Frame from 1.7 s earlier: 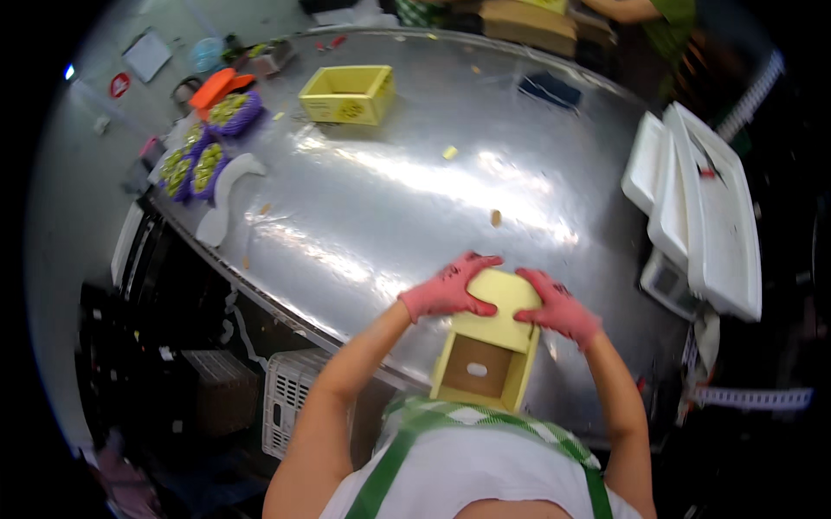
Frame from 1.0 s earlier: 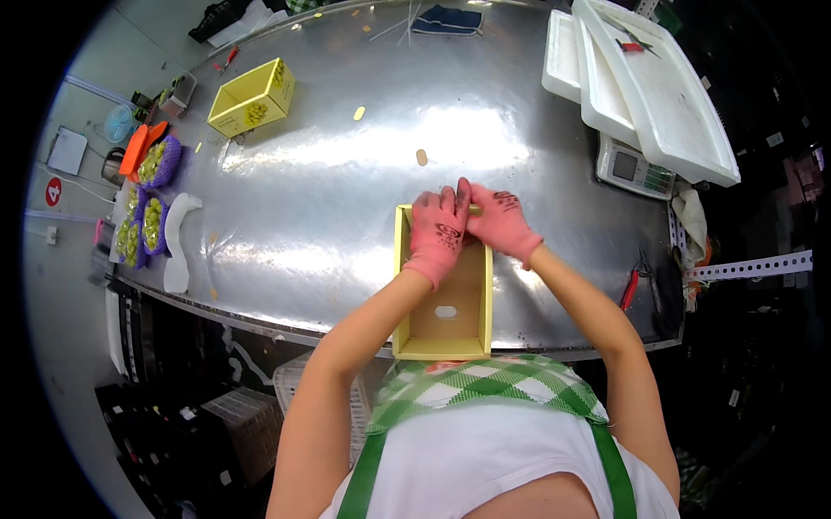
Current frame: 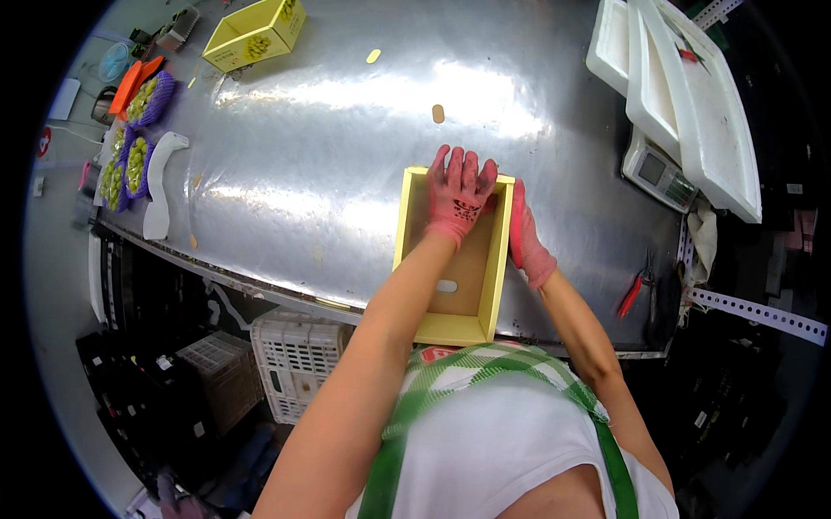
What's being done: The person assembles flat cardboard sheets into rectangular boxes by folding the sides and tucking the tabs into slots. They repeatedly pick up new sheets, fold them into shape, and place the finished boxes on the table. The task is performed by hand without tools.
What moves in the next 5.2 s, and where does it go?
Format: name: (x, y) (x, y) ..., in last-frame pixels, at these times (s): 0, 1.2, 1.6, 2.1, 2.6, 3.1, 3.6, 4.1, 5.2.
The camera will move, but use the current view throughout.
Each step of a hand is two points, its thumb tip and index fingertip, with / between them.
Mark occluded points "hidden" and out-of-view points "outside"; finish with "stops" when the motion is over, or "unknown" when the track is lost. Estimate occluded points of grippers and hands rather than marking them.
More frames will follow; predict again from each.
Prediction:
yellow cardboard box: (453, 257) (455, 260) (462, 248) (464, 243) (463, 246) (458, 252) (469, 244) (418, 202) (222, 75)
left hand: (480, 166)/(484, 158) (396, 151)/(412, 148) (392, 165)/(431, 167) (394, 168)/(422, 171) (334, 171)/(350, 152) (371, 164)/(394, 148) (442, 242)/(439, 206) (393, 211)/(380, 193) (441, 223)/(438, 196)
right hand: (515, 180)/(487, 183) (444, 187)/(440, 145) (430, 175)/(416, 147) (426, 177)/(414, 152) (580, 124)/(569, 109) (517, 151)/(493, 144) (522, 266)/(516, 234) (484, 202)/(473, 178) (664, 156)/(686, 147)

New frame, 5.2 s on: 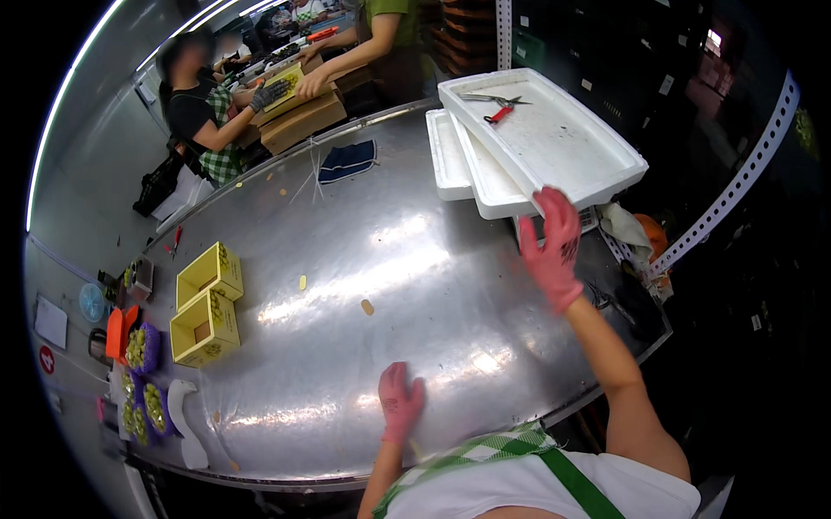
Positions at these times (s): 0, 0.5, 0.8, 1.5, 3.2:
right hand: (516, 226)/(525, 203) (467, 303)/(464, 280) (396, 225)/(400, 207) (365, 125)/(370, 138) (370, 150)/(374, 163)

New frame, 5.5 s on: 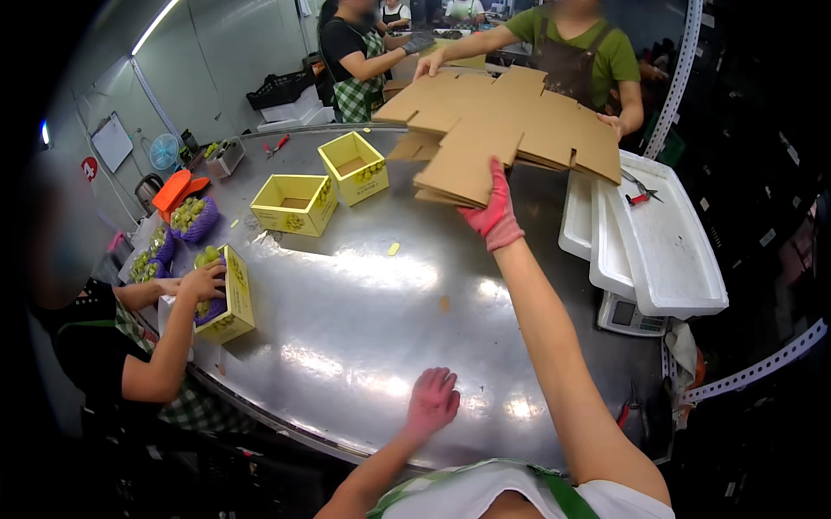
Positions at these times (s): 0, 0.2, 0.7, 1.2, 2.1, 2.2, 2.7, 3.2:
stack of flat brown cardboard sheets: (493, 126) (488, 130) (478, 295) (404, 350) (459, 329) stops
left hand: (453, 392)/(451, 377) (455, 386)/(449, 370) (321, 349)/(334, 345) (252, 399)/(261, 395) (339, 338)/(318, 340) (339, 342)/(322, 350) (341, 333)/(330, 330) (411, 336)/(382, 324)
right hand: (497, 160)/(472, 159) (486, 173)/(480, 171) (535, 416)/(523, 378) (490, 456)/(471, 431) (570, 350)/(591, 346) (566, 348)/(583, 347) (569, 336)/(584, 325) (518, 334)/(536, 320)

